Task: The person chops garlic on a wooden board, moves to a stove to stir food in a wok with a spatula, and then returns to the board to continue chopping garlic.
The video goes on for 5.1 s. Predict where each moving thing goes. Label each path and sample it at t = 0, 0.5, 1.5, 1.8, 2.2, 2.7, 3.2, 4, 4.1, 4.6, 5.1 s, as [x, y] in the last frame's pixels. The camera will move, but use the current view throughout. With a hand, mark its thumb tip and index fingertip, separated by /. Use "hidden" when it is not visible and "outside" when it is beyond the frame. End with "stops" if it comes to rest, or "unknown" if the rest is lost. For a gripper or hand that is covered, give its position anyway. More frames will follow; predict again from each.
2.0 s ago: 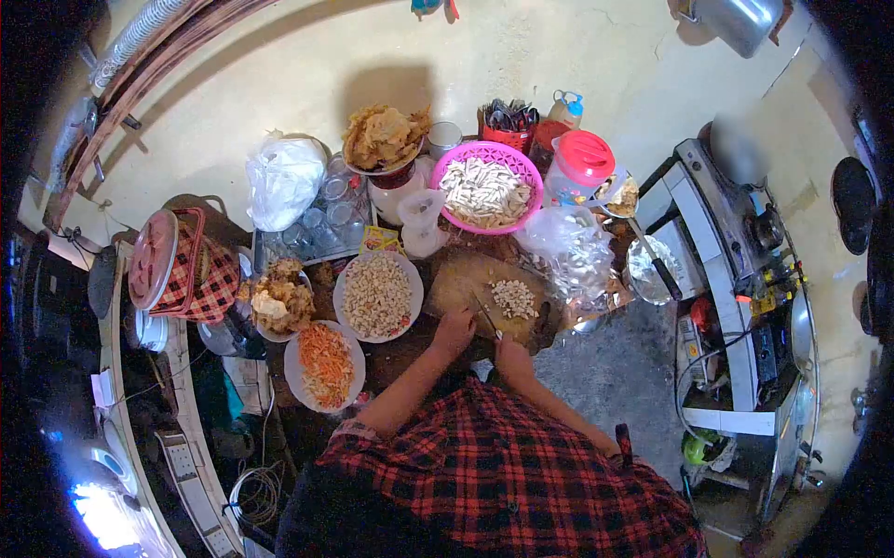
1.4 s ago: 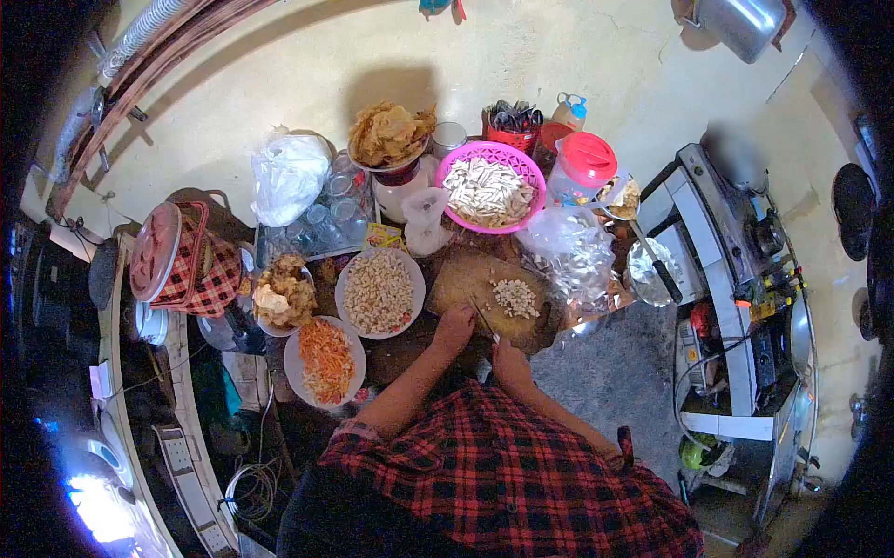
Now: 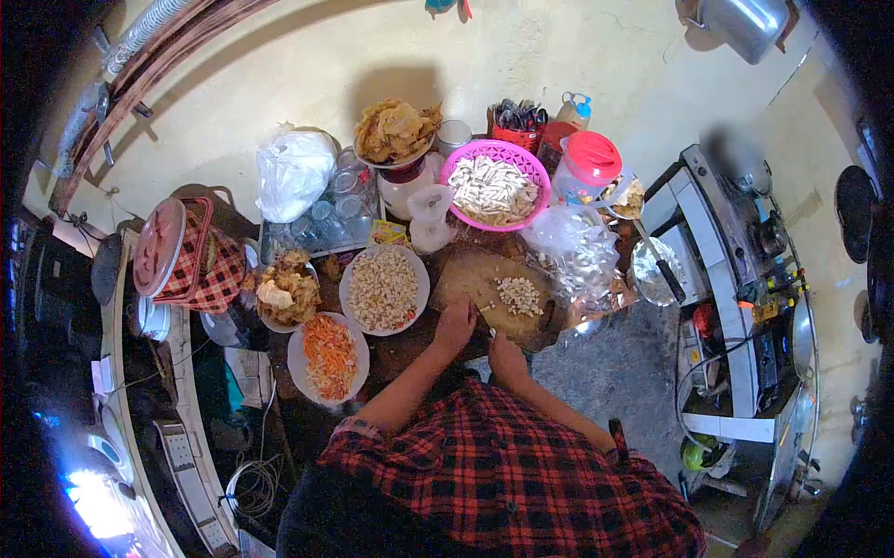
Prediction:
small kitchen knife: [482, 315] [479, 318] [482, 317] [521, 308] [545, 309] [556, 308] [502, 310] [497, 318] [495, 315] stops
pale garlic strip: hidden hidden hidden hidden hidden hidden [489, 257] [481, 309] stops
left hand: [472, 313]/[468, 304] [471, 316]/[466, 307] [471, 313]/[464, 304] [497, 304]/[492, 294] [514, 220]/[508, 208] [489, 196]/[487, 189] [484, 261]/[482, 252] [475, 315]/[474, 312] stops
right hand: [490, 341]/[500, 342] [490, 344]/[500, 342] [493, 342]/[503, 342] [527, 335]/[531, 335] [555, 332]/[558, 335] [563, 324]/[565, 325] [519, 333]/[524, 327] [510, 344]/[519, 344] [508, 342]/[516, 343] stops

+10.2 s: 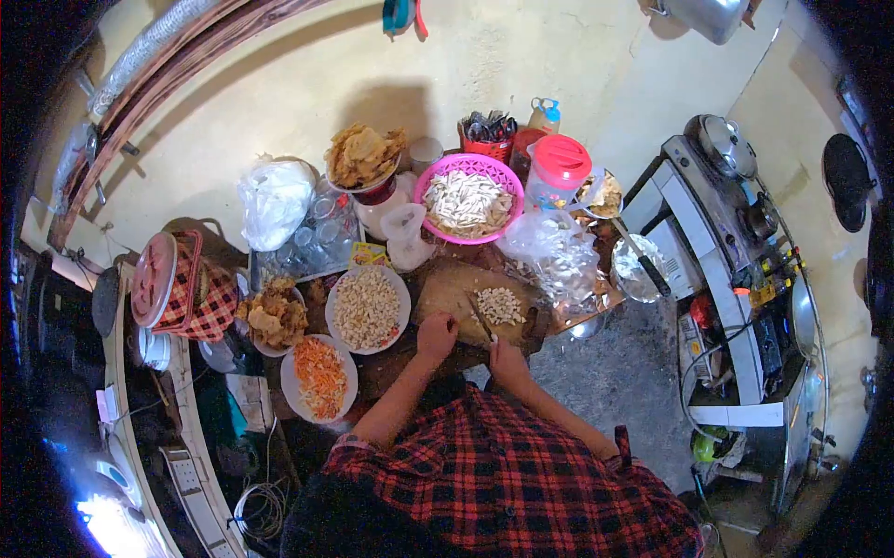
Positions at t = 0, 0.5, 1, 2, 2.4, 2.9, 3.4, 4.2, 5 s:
small kitchen knife: [482, 319] [522, 313] [546, 314] [486, 323] [478, 330] [479, 329] [478, 331] [473, 328] [470, 332]
left hand: [456, 325]/[451, 322] [485, 237]/[481, 227] [466, 210]/[466, 201] [465, 328]/[463, 324] [455, 327]/[451, 325] [459, 329]/[456, 326] stops
right hand: [492, 345]/[499, 347] [538, 335]/[542, 339] [554, 324]/[557, 327] [501, 347]/[509, 341] [493, 353]/[502, 349] [492, 354]/[502, 350] [489, 353]/[498, 353] [482, 352]/[492, 353] [481, 358]/[490, 355]

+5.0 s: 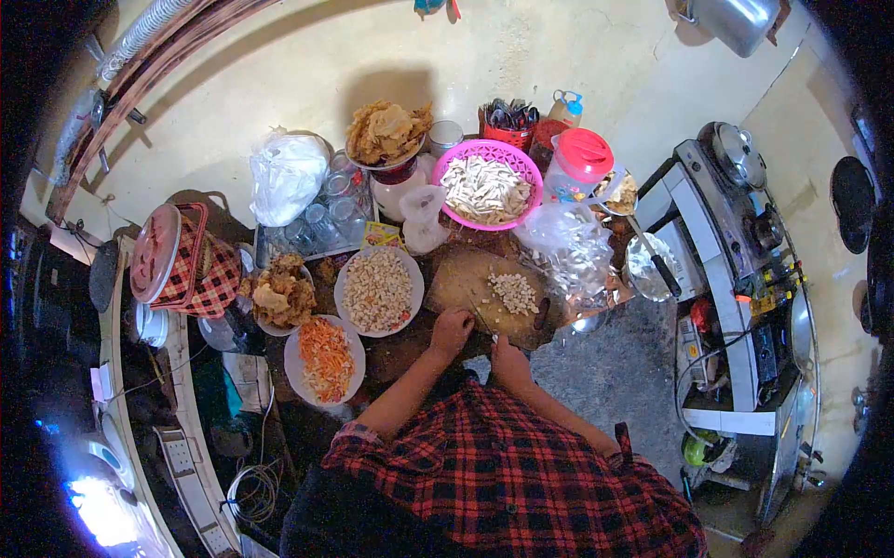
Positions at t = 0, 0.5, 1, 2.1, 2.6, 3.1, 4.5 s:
small kitchen knife: [483, 319] [481, 320] [481, 321] [522, 299] [558, 305] [548, 301] [496, 314]
left hand: [472, 321]/[469, 317] [472, 323]/[469, 318] [471, 321]/[467, 317] [490, 306]/[486, 302] [486, 194]/[483, 181] [483, 192]/[480, 186] [475, 317]/[472, 315]
right hand: [493, 346]/[503, 344] [491, 345]/[502, 345] [491, 344]/[500, 344] [530, 323]/[535, 328] [567, 320]/[568, 325] [560, 315]/[561, 317] [508, 336]/[516, 337]

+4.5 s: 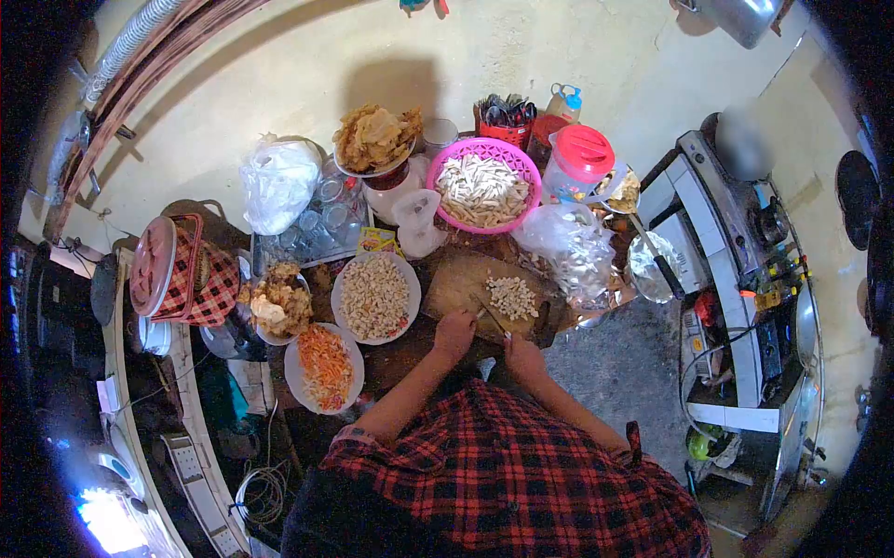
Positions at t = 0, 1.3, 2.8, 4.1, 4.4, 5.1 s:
small kitchen knife: [494, 319] [485, 323] [479, 321] [478, 328] [484, 322] [530, 302]
left hand: [473, 323]/[470, 321] [473, 323]/[470, 320] [468, 324]/[466, 320] [468, 330]/[465, 326] [470, 323]/[466, 321] [503, 264]/[500, 257]
right hand: [506, 342]/[515, 343] [497, 351]/[506, 349] [489, 347]/[500, 347] [485, 352]/[497, 353] [495, 344]/[505, 348] [542, 323]/[549, 323]

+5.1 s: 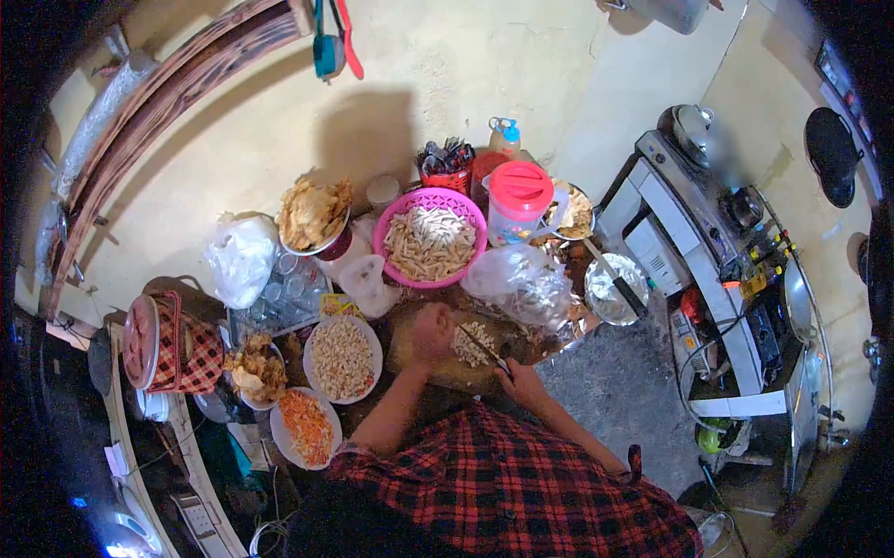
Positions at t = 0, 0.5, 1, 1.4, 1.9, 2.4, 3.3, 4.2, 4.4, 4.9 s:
small kitchen knife: [485, 349] [504, 351] [481, 355] [468, 375] [464, 371] [461, 379] [454, 377] [448, 376] [444, 372] [440, 373]
pale garlic strip: hidden hidden hidden [428, 296] [437, 366] [442, 369] [440, 368] [435, 367] stops
left hand: [451, 318]/[446, 312] [431, 252]/[428, 249] [425, 257]/[421, 257] [425, 303]/[420, 299] [433, 372]/[432, 365] [439, 378]/[438, 373] [436, 380]/[436, 373] [432, 373]/[429, 367] stops
right hand: [498, 369]/[508, 366] [513, 365]/[519, 362] [499, 373]/[506, 370] [485, 390]/[491, 388] [479, 392]/[488, 393] [473, 400]/[484, 401] [464, 396]/[475, 395] [458, 399]/[470, 398] stops

